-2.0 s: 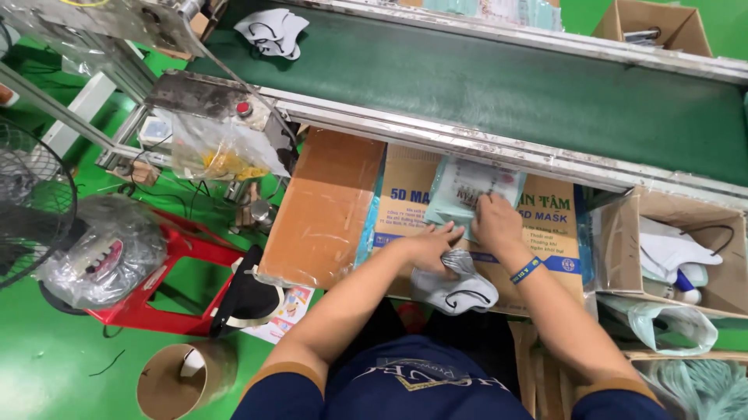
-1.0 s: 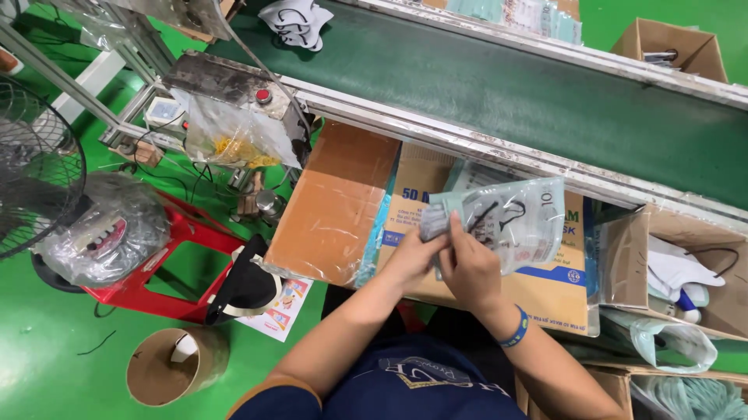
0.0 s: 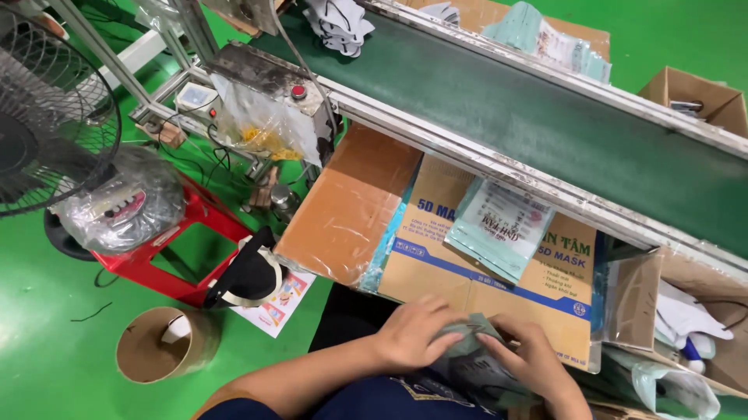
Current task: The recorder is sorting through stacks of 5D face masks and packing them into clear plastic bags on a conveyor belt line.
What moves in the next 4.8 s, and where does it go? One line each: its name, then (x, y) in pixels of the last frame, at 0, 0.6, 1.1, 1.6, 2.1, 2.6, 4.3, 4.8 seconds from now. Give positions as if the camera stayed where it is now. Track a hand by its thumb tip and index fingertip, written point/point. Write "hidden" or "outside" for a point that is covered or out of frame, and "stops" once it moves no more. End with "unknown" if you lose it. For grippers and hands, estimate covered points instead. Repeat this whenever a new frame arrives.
stack of grey face masks: (339, 23) (339, 23) (339, 23) (339, 23) (339, 23) (339, 23) (410, 62) (482, 223)
left hand: (456, 349)/(466, 332) (455, 339)/(454, 328) (418, 261)/(420, 254) (409, 262)/(407, 244) (406, 270)/(404, 253) (425, 226)/(423, 200) (414, 68)/(415, 64) (471, 256)/(469, 201)
right hand: (478, 344)/(481, 334) (489, 354)/(488, 333) outside (517, 284)/(538, 267) outside (613, 321)/(623, 314) (505, 290)/(506, 289) (486, 258)/(498, 233)

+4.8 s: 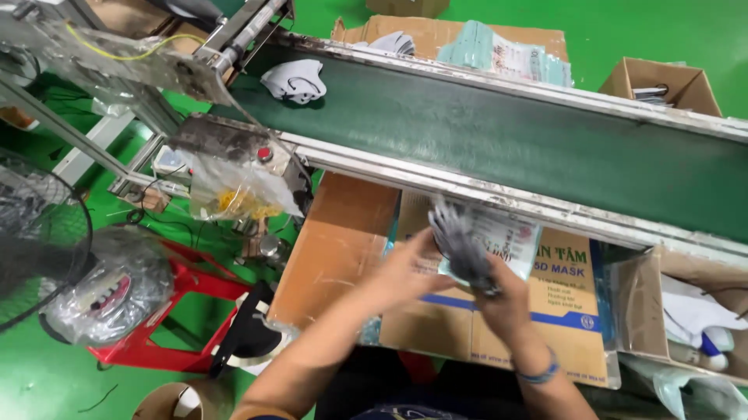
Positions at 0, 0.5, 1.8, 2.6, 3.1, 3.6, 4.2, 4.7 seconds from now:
stack of grey face masks: (463, 245) (433, 300) (431, 336) (471, 343) (472, 344) (474, 345) (467, 272) (467, 381)
printed clear plastic mask bag: (508, 243) (508, 243) (508, 243) (490, 244) (490, 244) (491, 248) (514, 275) (465, 374)
left hand: (455, 285)/(445, 226) (415, 315)/(413, 261) (416, 326)/(433, 292) (473, 344)/(472, 314) (475, 343)/(477, 316) (473, 340)/(475, 314) (458, 271)/(462, 261) (486, 386)/(494, 360)
right hand: (475, 278)/(482, 251) (440, 324)/(447, 286) (491, 292)/(493, 274) (491, 272)/(489, 257) (489, 282)/(487, 260) (488, 262)/(481, 250) (468, 279)/(469, 255) (469, 359)/(467, 325)

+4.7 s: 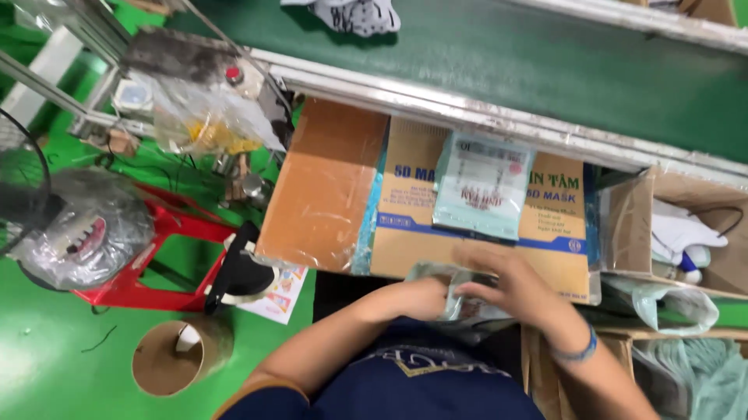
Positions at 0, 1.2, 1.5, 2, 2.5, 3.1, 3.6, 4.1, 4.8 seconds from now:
stack of grey face masks: (462, 306) (548, 212) hidden hidden hidden hidden hidden hidden hidden
printed clear plastic mask bag: (458, 301) (560, 199) hidden hidden hidden hidden hidden hidden hidden
stack of grey face masks: (354, 14) (354, 14) (354, 14) (334, 8) (474, 137) (423, 229) (446, 252) (381, 211) (462, 283)
left hand: (477, 313)/(485, 290) (417, 230)/(418, 203) (405, 180)/(399, 143) (351, 37)/(353, 18) (467, 165)/(449, 111) (412, 264)/(417, 207) (424, 261)/(420, 224) (387, 214)/(371, 205) (451, 283)/(461, 272)
right hand: (461, 290)/(459, 257) (478, 171)/(488, 164) (708, 194)/(692, 191) (561, 244)/(555, 242) (449, 202)/(469, 165) (424, 260)/(426, 230) (451, 255)/(445, 238) (492, 233)/(485, 215) (483, 212)/(471, 208)

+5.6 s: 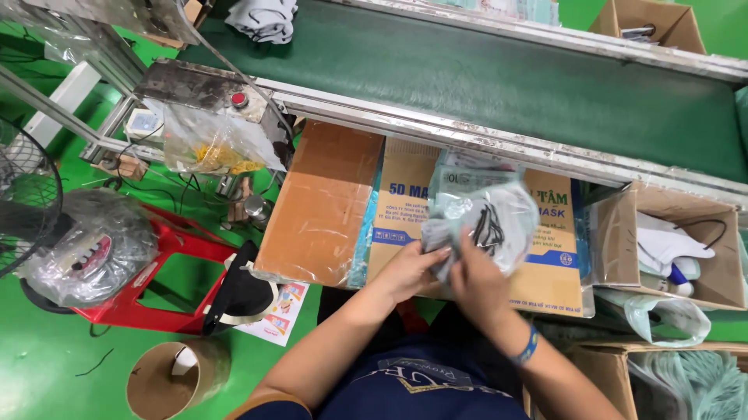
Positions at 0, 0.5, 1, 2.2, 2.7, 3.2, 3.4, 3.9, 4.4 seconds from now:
stack of grey face masks: (473, 231) (477, 344) (488, 331) hidden hidden hidden hidden hidden hidden
printed clear plastic mask bag: (485, 228) (482, 339) (502, 329) hidden hidden hidden hidden hidden hidden
stack of grey face masks: (262, 19) (262, 19) (262, 19) (262, 19) (355, 29) (372, 1) (431, 104) (461, 232) (426, 237)
left hand: (445, 251)/(453, 240) (458, 328)/(457, 319) (476, 313)/(477, 304) (384, 130)/(389, 98) (352, 51)/(376, 44) (363, 45)/(360, 15) (425, 132)/(411, 94) (434, 247)/(439, 168) (414, 265)/(418, 207)
right hand: (451, 270)/(454, 234) (479, 320)/(480, 311) (504, 304)/(501, 302) (519, 268)/(518, 264) unknown

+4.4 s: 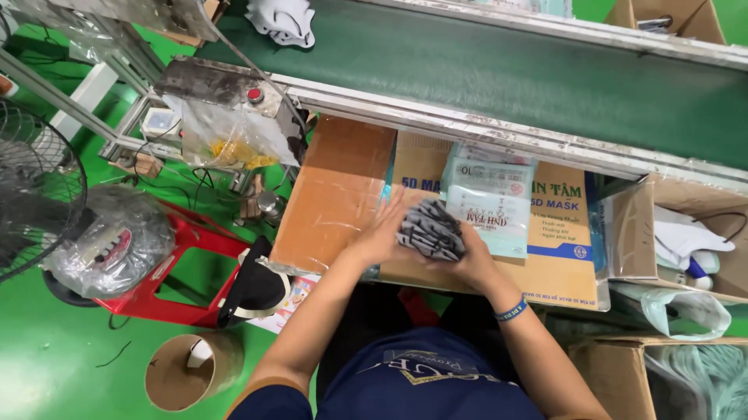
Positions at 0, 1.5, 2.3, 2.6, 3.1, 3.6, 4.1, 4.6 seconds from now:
stack of grey face masks: (431, 231) (482, 309) (453, 224) (470, 220) (490, 324) (480, 299) (605, 216) hidden
printed clear plastic mask bag: (489, 205) (467, 204) (512, 216) (487, 216) (483, 330) (477, 310) (568, 212) hidden
left hand: (421, 259)/(423, 201) (449, 317)/(461, 299) (425, 243)/(430, 229) (442, 244)/(449, 233) (473, 334)/(472, 323) (454, 292)/(448, 287) (406, 242)/(408, 229) (405, 246)/(404, 237)
right hand: (430, 265)/(447, 220) (487, 244)/(484, 232) (451, 255)/(453, 223) (441, 277)/(445, 236) (468, 310)/(465, 291) (486, 289)/(483, 286) (600, 259)/(597, 252) (524, 240)/(525, 238)

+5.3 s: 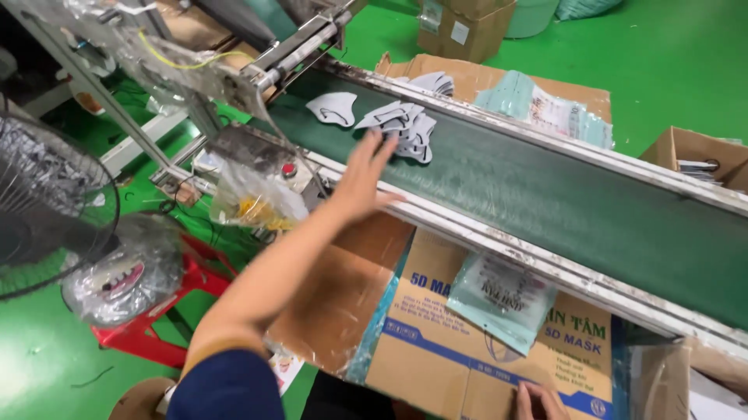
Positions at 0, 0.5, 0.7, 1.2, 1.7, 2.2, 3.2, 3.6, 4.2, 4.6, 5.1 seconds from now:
stack of grey face masks: (400, 128) (441, 122) (470, 228) (437, 347) (453, 370) (392, 321) (437, 364) (459, 325) outside outside (626, 357)
printed clear plastic mask bag: (503, 300) (503, 300) (503, 300) (503, 300) (503, 300) (513, 295) (482, 343) (503, 354) outside outside (652, 360)
left hand: (402, 198)/(393, 139) (434, 135)/(432, 128) (455, 209)/(447, 198) (421, 371)/(432, 294) (436, 372)/(440, 335) (381, 332)/(388, 314) (423, 361)/(437, 348) (439, 338)/(445, 324) (439, 416)/(436, 397) (433, 403)/(435, 394) (402, 334)/(407, 314)
right hand: (523, 382)/(526, 382) (535, 394)/(537, 395) (497, 366)/(516, 342) (437, 370)/(452, 330) (445, 379)/(449, 349) (495, 324)/(494, 312) (478, 339)/(466, 331) (435, 357)/(452, 320) outside/(451, 401) (473, 413)/(466, 403) (630, 412)/(639, 385)

